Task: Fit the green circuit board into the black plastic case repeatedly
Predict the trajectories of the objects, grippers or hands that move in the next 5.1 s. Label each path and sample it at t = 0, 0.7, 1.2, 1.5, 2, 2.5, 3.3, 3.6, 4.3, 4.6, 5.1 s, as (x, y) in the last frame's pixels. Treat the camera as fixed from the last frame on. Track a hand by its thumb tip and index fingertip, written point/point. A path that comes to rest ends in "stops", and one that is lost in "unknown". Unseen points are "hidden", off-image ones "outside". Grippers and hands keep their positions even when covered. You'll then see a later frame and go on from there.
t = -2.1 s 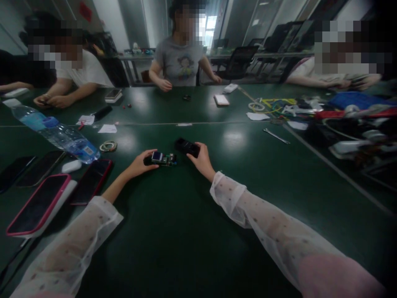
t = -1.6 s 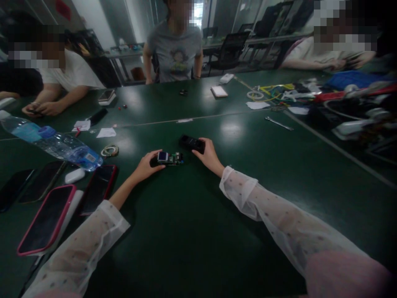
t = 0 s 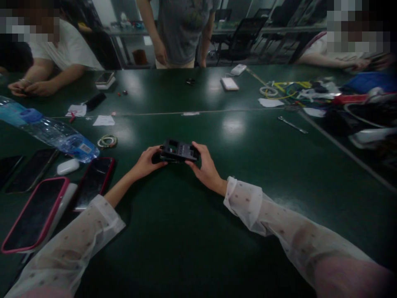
black plastic case: (181, 150) (178, 152) (176, 154) (176, 154) (176, 154) (177, 154) (178, 154) (179, 154) (200, 138) (198, 143) (198, 142)
right hand: (188, 161)/(193, 141) (185, 161)/(186, 141) (186, 159)/(190, 140) (191, 152)/(191, 142) (185, 163)/(186, 144) (185, 163)/(184, 148) (185, 163)/(186, 149) (185, 163)/(187, 148) (203, 148)/(211, 135) (199, 151)/(206, 139) (200, 151)/(207, 138)

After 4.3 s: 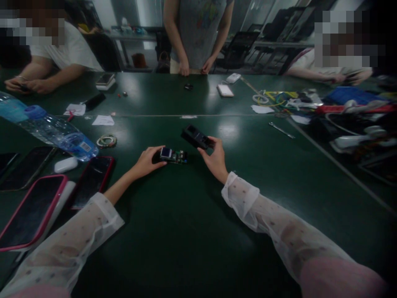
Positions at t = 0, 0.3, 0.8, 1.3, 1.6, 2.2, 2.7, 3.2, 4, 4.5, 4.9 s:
black plastic case: (198, 139) (195, 144) (196, 144) (196, 144) (195, 144) (195, 144) (195, 144) (195, 144) (177, 152) stops
right hand: (201, 149)/(208, 137) (197, 152)/(203, 141) (197, 152)/(204, 140) (197, 152)/(204, 140) (197, 152)/(203, 140) (197, 152)/(203, 140) (197, 152)/(203, 141) (197, 152)/(202, 140) (187, 162)/(188, 144) stops

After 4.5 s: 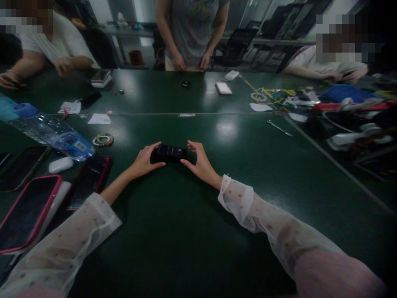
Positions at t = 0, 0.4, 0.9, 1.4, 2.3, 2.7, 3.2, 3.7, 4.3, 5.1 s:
black plastic case: (174, 153) (174, 154) (175, 154) (175, 154) (175, 154) (176, 154) (180, 151) (192, 139) (195, 143) (194, 143)
right hand: (183, 161)/(188, 140) (183, 162)/(186, 142) (183, 163)/(183, 145) (183, 164)/(182, 147) (182, 164)/(183, 148) (183, 163)/(183, 148) (184, 161)/(185, 145) (194, 151)/(202, 137) (196, 150)/(204, 140) (197, 150)/(205, 141)

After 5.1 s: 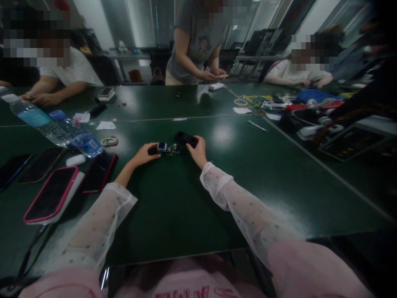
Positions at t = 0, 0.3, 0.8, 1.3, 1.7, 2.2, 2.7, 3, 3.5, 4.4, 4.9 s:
black plastic case: (186, 139) (186, 139) (187, 139) (186, 139) (184, 134) (173, 140) (171, 141) (171, 143) (171, 144) stops
right hand: (189, 145)/(194, 137) (189, 145)/(194, 137) (189, 145)/(194, 137) (187, 146)/(192, 137) (187, 142)/(193, 132) (178, 148)/(179, 135) (177, 149)/(178, 135) (177, 150)/(177, 137) (177, 151)/(177, 138) (175, 154)/(177, 138) (175, 154)/(177, 139)

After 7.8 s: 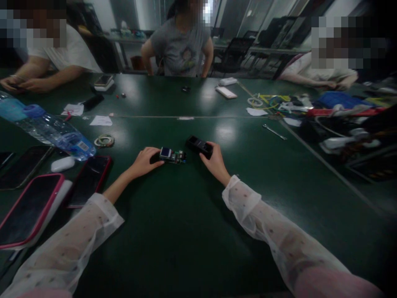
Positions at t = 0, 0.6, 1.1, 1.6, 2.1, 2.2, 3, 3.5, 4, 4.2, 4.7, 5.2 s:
black plastic case: (199, 147) (200, 147) (198, 147) (197, 147) (194, 149) (193, 149) (178, 153) (174, 156) stops
right hand: (202, 154)/(207, 143) (200, 155)/(208, 142) (198, 157)/(202, 143) (199, 155)/(201, 144) (197, 158)/(197, 145) (198, 157)/(198, 144) (186, 162)/(181, 149) (183, 167)/(179, 155) (182, 167)/(182, 150) stops

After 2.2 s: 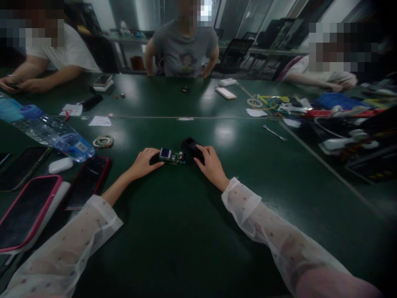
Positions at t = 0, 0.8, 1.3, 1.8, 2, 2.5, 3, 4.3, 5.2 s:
black plastic case: (194, 150) (178, 154) (174, 157) (175, 157) (175, 157) (175, 158) (175, 157) (178, 156) (196, 143)
right hand: (198, 158)/(198, 145) (186, 163)/(181, 150) (183, 169)/(179, 157) (182, 169)/(182, 151) (182, 169)/(181, 152) (184, 168)/(183, 152) (184, 167)/(183, 151) (185, 165)/(185, 150) (199, 153)/(208, 142)

